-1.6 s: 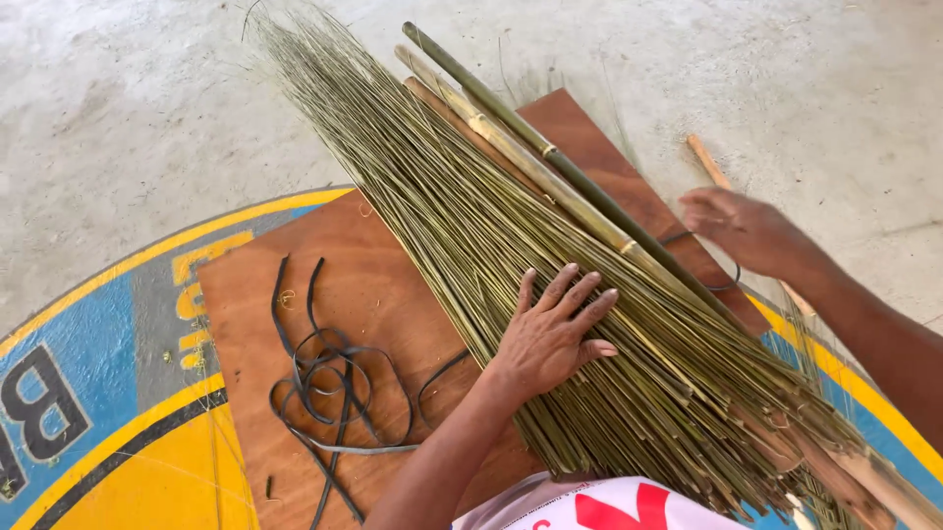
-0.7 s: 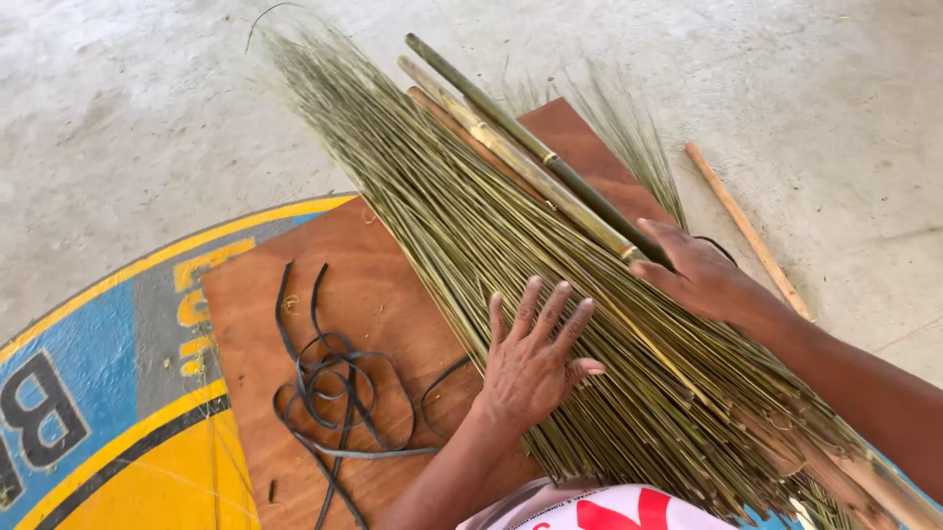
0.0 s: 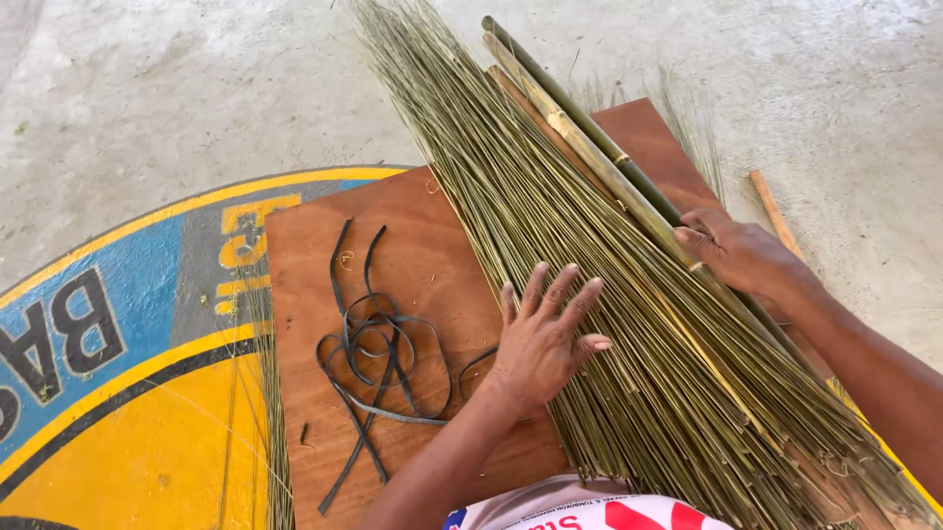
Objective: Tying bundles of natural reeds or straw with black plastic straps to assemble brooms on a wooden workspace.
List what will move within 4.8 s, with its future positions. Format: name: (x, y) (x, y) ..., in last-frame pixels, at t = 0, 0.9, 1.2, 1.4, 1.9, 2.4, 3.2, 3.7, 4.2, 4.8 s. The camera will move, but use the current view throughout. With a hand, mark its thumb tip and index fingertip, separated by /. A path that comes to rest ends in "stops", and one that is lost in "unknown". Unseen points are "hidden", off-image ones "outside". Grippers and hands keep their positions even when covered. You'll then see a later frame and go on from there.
small bunch of green reeds: hidden hidden hidden hidden (580, 208) (581, 199) (419, 311) (466, 273) (448, 265) (339, 266)
left hand: (608, 343)/(594, 280) (498, 270)/(480, 259) (543, 454)/(564, 439) outside outside (484, 292)/(490, 244) (449, 318)/(452, 323) (478, 324)/(457, 323) (458, 344)/(442, 337) (382, 310)/(362, 260)
right hand: (677, 234)/(685, 219) (552, 229)/(577, 208) (572, 227)/(583, 225) (573, 223)/(585, 221) (579, 203)/(588, 199) (547, 108)/(552, 113) (514, 198)/(535, 201) (501, 228)/(518, 221) (503, 225)/(519, 221) (492, 219)/(514, 219)

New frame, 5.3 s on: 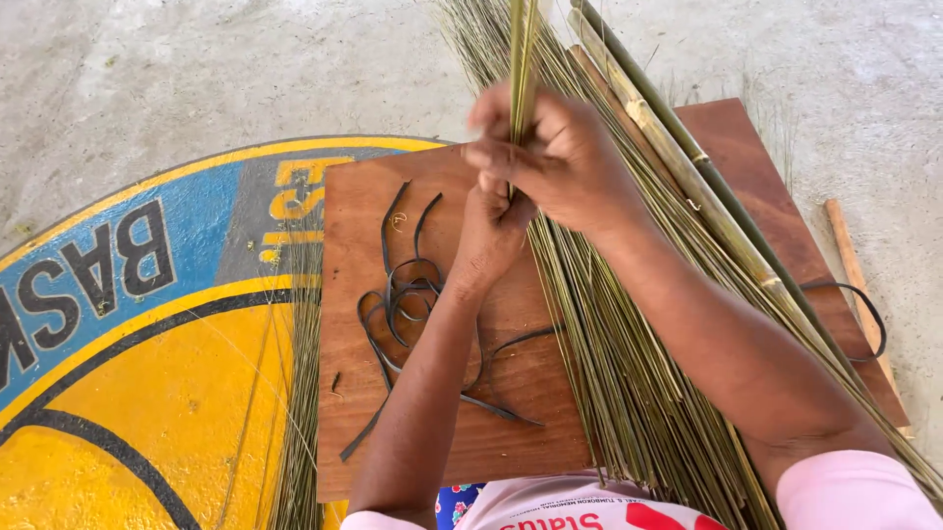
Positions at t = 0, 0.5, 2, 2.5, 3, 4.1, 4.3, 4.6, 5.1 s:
small bunch of green reeds: (522, 88) (495, 130) (477, 158) (486, 125) (498, 121) (466, 145) (450, 157) (465, 150) (457, 150)
left hand: (531, 192)/(535, 171) (521, 235)/(533, 224) (526, 226)/(536, 228) (517, 197)/(533, 176) (515, 221)/(526, 187) (511, 224)/(520, 223) (499, 218)/(507, 212) stops
right hand: (485, 155)/(478, 119) (480, 205)/(476, 201) (716, 151)/(713, 178) unknown

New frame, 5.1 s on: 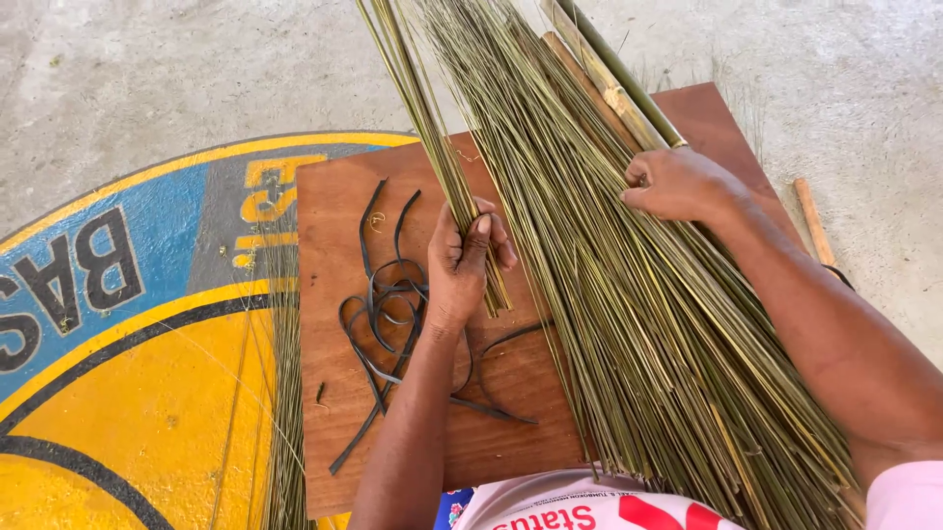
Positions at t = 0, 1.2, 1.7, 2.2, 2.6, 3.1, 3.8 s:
small bunch of green reeds: (436, 147) (444, 143) (475, 129) (504, 126) (472, 133) (439, 146) (429, 147)
left hand: (483, 217)/(489, 208) (477, 213)/(484, 202) (493, 209)/(494, 187) (518, 236)/(522, 233) (504, 230)/(515, 231) (481, 216)/(488, 207) (475, 218)/(485, 210)

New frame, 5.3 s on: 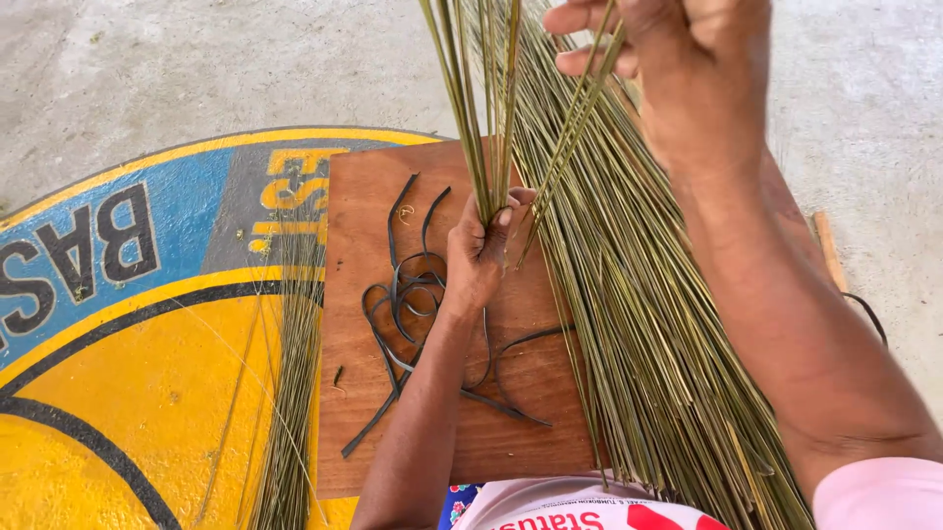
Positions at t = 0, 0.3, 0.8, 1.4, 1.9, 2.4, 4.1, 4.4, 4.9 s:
small bunch of green reeds: (486, 132) (524, 125) (536, 124) (466, 150) (472, 146) (459, 143) (465, 141) (479, 134) (527, 134)
left hand: (510, 210)/(516, 201) (527, 214)/(534, 200) (546, 242)/(554, 228) (513, 222)/(523, 219) (510, 216)/(514, 205) (501, 214)/(505, 204) (503, 211)/(506, 200) (511, 211)/(515, 198) (536, 228)/(537, 206)
right hand: outside (546, 94)/(524, 93) (511, 169)/(492, 167) (563, 113)/(558, 93) (604, 203)/(620, 196) (616, 209)/(631, 214) unknown

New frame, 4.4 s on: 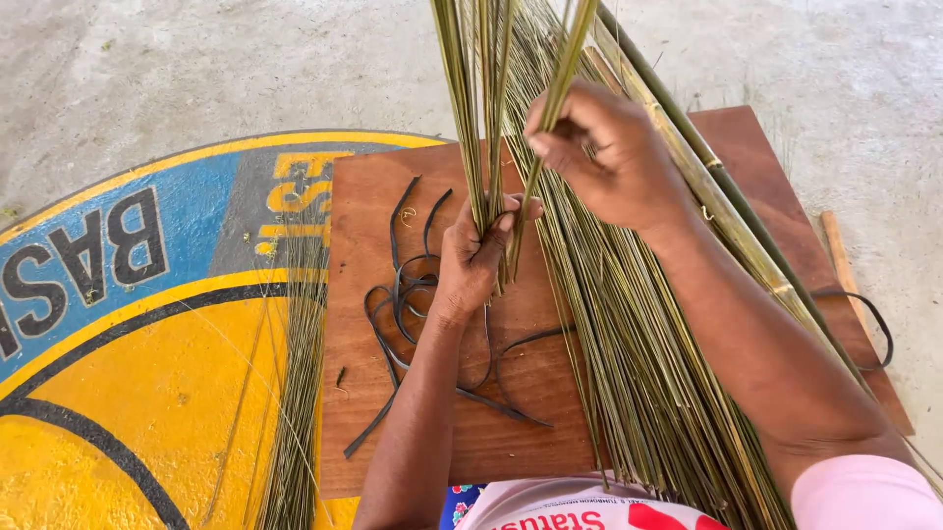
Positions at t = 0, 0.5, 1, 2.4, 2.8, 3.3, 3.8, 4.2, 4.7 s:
small bunch of green reeds: (480, 140) (528, 140) (537, 142) (459, 150) (461, 146) (501, 160) (506, 136) (492, 132) (425, 152)
left hand: (511, 216)/(516, 203) (537, 233)/(539, 211) (547, 258)/(543, 242) (520, 236)/(525, 221) (521, 234)/(523, 220) (545, 250)/(548, 236) (536, 232)/(542, 212) (514, 245)/(509, 236) (500, 220)/(497, 220)
right hand: (535, 136)/(534, 134) (514, 200)/(499, 167) (504, 212)/(487, 210) (671, 199)/(683, 199) (704, 168)/(716, 187) unknown

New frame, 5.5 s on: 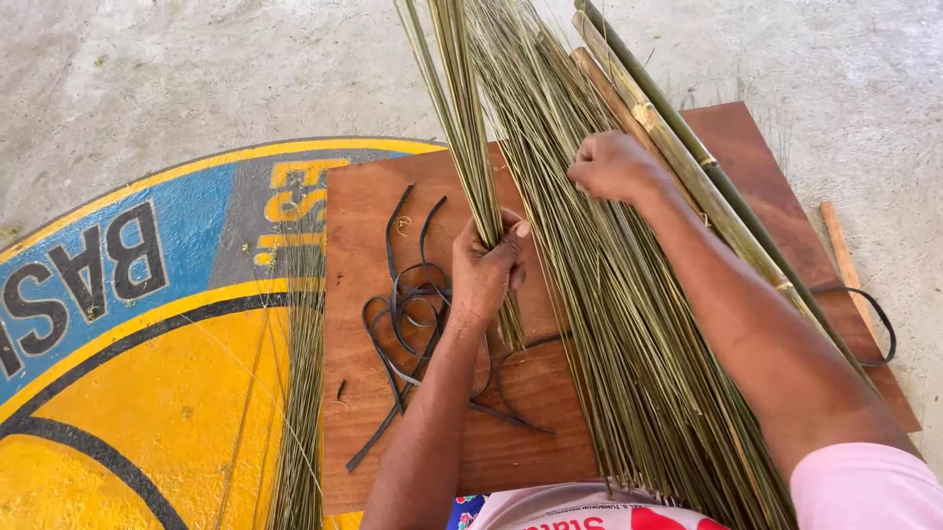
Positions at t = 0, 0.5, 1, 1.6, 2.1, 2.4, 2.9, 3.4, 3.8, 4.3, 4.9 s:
small bunch of green reeds: (474, 169) (534, 182) (577, 199) (552, 116) (517, 118) (538, 108) (561, 143) (606, 150) (529, 158) (493, 201) (478, 217)
tangle of black plastic straps: (410, 321) (410, 321) (410, 321) (410, 321) (410, 321) (410, 321) (410, 321) (399, 316) (400, 319) (389, 330) (389, 330)
left hand: (526, 224)/(516, 225) (572, 244)/(578, 240) (642, 298)/(641, 277) (646, 157)/(615, 150) (545, 204)/(542, 197) (548, 194)/(541, 175) (539, 282)/(530, 219) (475, 368)/(460, 346) (437, 365)/(432, 343) (542, 267)/(530, 246) (532, 263)/(525, 267)
right hand: (576, 171)/(582, 178) (577, 88)/(584, 101) outside (615, 61)/(599, 33) (487, 191)/(465, 122) (478, 103)/(490, 117) (509, 139)/(504, 148) (648, 37)/(649, 90) (488, 166)/(489, 171) (476, 210)/(489, 215) (584, 221)/(605, 214)

